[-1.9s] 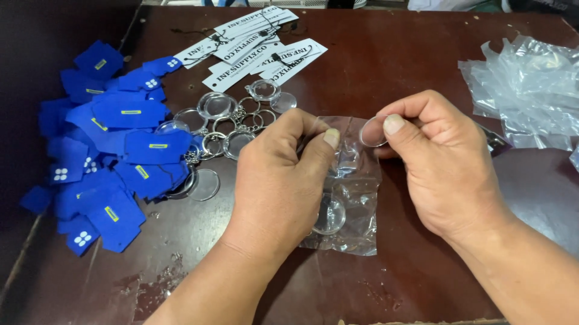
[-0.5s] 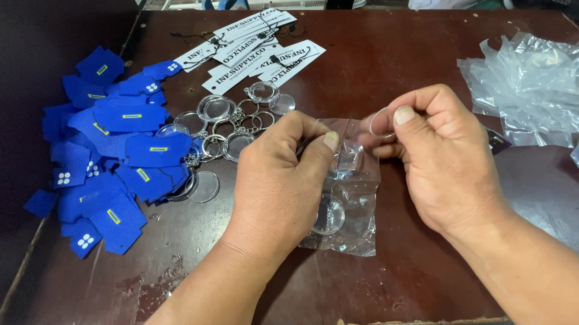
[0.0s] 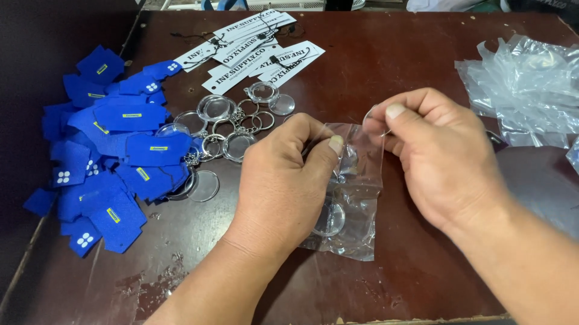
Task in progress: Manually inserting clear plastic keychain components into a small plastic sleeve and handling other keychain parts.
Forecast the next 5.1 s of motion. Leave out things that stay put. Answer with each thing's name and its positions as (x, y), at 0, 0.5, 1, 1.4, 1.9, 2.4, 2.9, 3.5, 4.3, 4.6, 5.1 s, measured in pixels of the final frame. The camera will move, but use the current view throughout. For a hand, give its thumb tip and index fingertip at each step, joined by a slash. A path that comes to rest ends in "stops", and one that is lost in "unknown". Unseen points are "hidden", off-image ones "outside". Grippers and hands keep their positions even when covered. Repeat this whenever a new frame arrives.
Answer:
clear plastic sleeve with keychain: (344, 190) (342, 190) (342, 188) (342, 186) (342, 184) (341, 181) (337, 175) (340, 177) (341, 180) (341, 181) (344, 187)
clear plastic disc: (378, 120) (361, 142) (357, 149) (364, 141) (367, 145) (375, 143) (381, 139) (408, 110) (376, 132) (386, 114) (372, 124)
left hand: (333, 142)/(334, 159) (334, 141)/(335, 156) (331, 140)/(334, 155) (333, 141)/(336, 150) (330, 138)/(327, 154) (326, 134)/(327, 146) (315, 125)/(318, 146) (322, 137)/(327, 147) (324, 135)/(327, 149) (325, 138)/(329, 151) (334, 142)/(332, 160)
right hand: (387, 111)/(382, 114) (366, 129)/(358, 128) (363, 138)/(361, 120) (360, 142)/(356, 125) (363, 138)/(356, 127) (369, 128)/(364, 124) (373, 122)/(379, 125) (415, 102)/(417, 106) (379, 123)/(379, 118) (395, 115)/(397, 106) (380, 122)/(377, 119)

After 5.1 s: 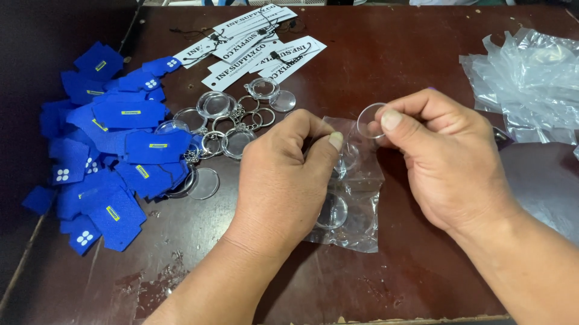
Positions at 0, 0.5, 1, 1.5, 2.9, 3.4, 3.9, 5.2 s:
clear plastic sleeve with keychain: (345, 184) (343, 182) (349, 187) (349, 191) (348, 190) (347, 188) (353, 197) (343, 180)
clear plastic disc: (374, 120) (361, 141) (381, 114) (382, 111) (390, 113) (365, 129) (373, 116) (350, 147)
left hand: (335, 139)/(333, 156) (334, 137)/(333, 153) (336, 140)/(335, 155) (338, 143)/(340, 156) (346, 147)/(334, 159) (347, 153)/(332, 158) (359, 157)/(347, 163) (334, 132)/(337, 148)
right hand: (382, 117)/(379, 114) (369, 136)/(369, 139) (389, 114)/(386, 113) (391, 108)/(388, 113) (400, 109)/(397, 113) (375, 126)/(371, 125) (380, 110)/(377, 108) (359, 139)/(346, 142)

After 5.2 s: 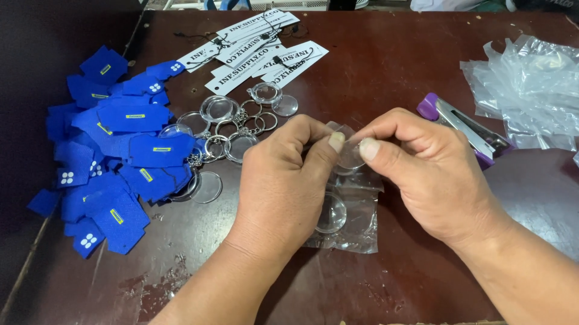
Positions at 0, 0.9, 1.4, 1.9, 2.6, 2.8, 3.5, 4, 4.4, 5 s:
clear plastic sleeve with keychain: (345, 186) (343, 182) (372, 156) (358, 170) (394, 137) (379, 156) (368, 144) (392, 111) (379, 91) (384, 101)
clear plastic disc: (352, 153) (347, 156) (382, 134) (351, 151) (365, 145) (359, 149) (343, 159) stops
left hand: (336, 138)/(339, 153) (331, 141)/(331, 151) (334, 145)/(335, 153) (336, 135)/(332, 160) (348, 167)/(349, 157) (358, 149)/(343, 153) (332, 152)/(329, 155) (345, 159)/(340, 150) (331, 150)/(324, 141) (331, 152)/(327, 150)
right hand: (361, 146)/(348, 148) (377, 132)/(370, 116) (404, 115)/(404, 116) (376, 135)/(364, 127) (420, 107)/(406, 110) (400, 121)/(387, 127) (379, 138)/(375, 125) (403, 124)/(396, 116) (368, 144)/(364, 135) (372, 141)/(368, 131)

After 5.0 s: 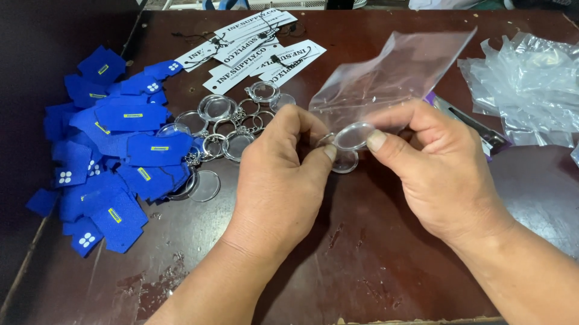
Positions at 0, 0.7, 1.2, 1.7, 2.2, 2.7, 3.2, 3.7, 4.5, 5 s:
clear plastic sleeve with keychain: (380, 97) (353, 132) (356, 128) (364, 115) (371, 108) (344, 105) (350, 118) (351, 148) (349, 153) (364, 168)
left hand: (328, 150)/(323, 147) (321, 138)/(322, 146) (327, 144)/(331, 145) (329, 140)/(326, 140) (326, 148)/(331, 135) (323, 141)/(326, 134) (323, 129)/(323, 136) (320, 127)/(321, 148) (317, 126)/(317, 154) (335, 135)/(324, 155)
right hand: (368, 138)/(364, 128) (375, 144)/(359, 138) (371, 138)/(361, 138) (364, 139)/(349, 137) (362, 145)/(359, 135) (366, 142)/(362, 123) (376, 130)/(364, 132) (373, 133)/(362, 126) (423, 102)/(383, 116) (427, 86)/(418, 71)

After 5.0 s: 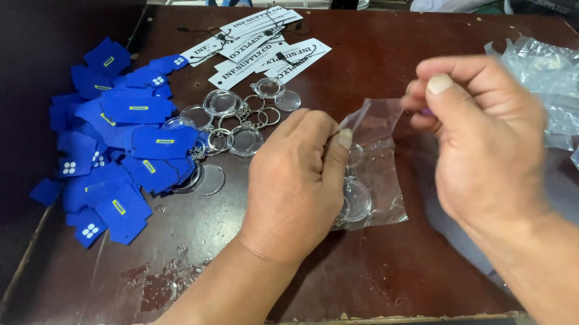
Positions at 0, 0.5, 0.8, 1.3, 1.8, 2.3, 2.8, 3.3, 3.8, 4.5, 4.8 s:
clear plastic sleeve with keychain: (369, 164) (335, 192) (344, 202) (357, 216) (367, 226) (367, 220) (355, 221) (293, 174) (255, 215) (270, 231) (275, 229)
clear plastic disc: (352, 155) hidden hidden hidden hidden hidden hidden (285, 155) hidden hidden hidden
left hand: (341, 132)/(330, 151) (305, 137)/(295, 156) (312, 134)/(324, 106) (301, 139)/(309, 134) (299, 130)/(303, 124) (290, 147)/(292, 140) (303, 176)/(306, 165) (263, 154)/(265, 171) (225, 178)/(209, 211) (234, 200)/(225, 220) (235, 200)/(226, 222)
right hand: (432, 84)/(424, 70) (301, 129)/(296, 125) (282, 133)/(267, 134) (223, 155)/(226, 137) (218, 165)/(206, 132) (204, 168)/(196, 162) (195, 146)/(224, 154) (264, 63)/(251, 80) (203, 130)/(172, 125) (176, 157)/(182, 142) (189, 151)/(190, 142)

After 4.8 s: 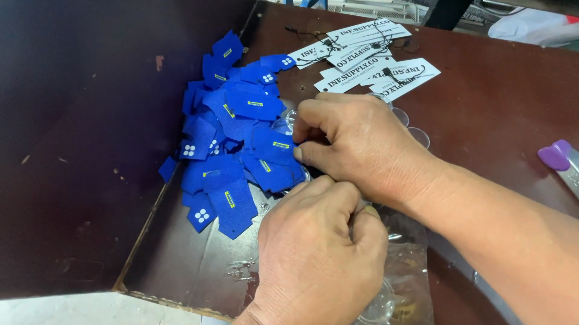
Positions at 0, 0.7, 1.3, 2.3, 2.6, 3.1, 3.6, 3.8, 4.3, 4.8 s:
clear plastic sleeve with keychain: (398, 257) (396, 257) (398, 260) (394, 250) (403, 240) (393, 233) (430, 229) (458, 208) (458, 212) (446, 215)
blue tag with yellow label: (274, 144) (278, 135) (291, 136) (344, 105) (423, 107) (491, 146) (509, 145) (515, 144) (537, 142) (482, 171)
left hand: (354, 216)/(341, 237) (357, 209)/(344, 231) (357, 207)/(344, 233) (362, 200)/(345, 229) (373, 197)/(367, 218) (367, 193)/(367, 210) (403, 177)/(415, 182) (433, 153)/(441, 176) (440, 161)/(444, 177) (434, 162)/(426, 181)
right hand: (301, 154)/(306, 146) (300, 141)/(303, 143) (315, 139)/(294, 135) (352, 98)/(363, 118) (425, 113)/(430, 119) (498, 150)/(499, 155) (513, 147)/(511, 161) (516, 147)/(518, 157) (544, 148)/(541, 153) (486, 174)/(491, 184)

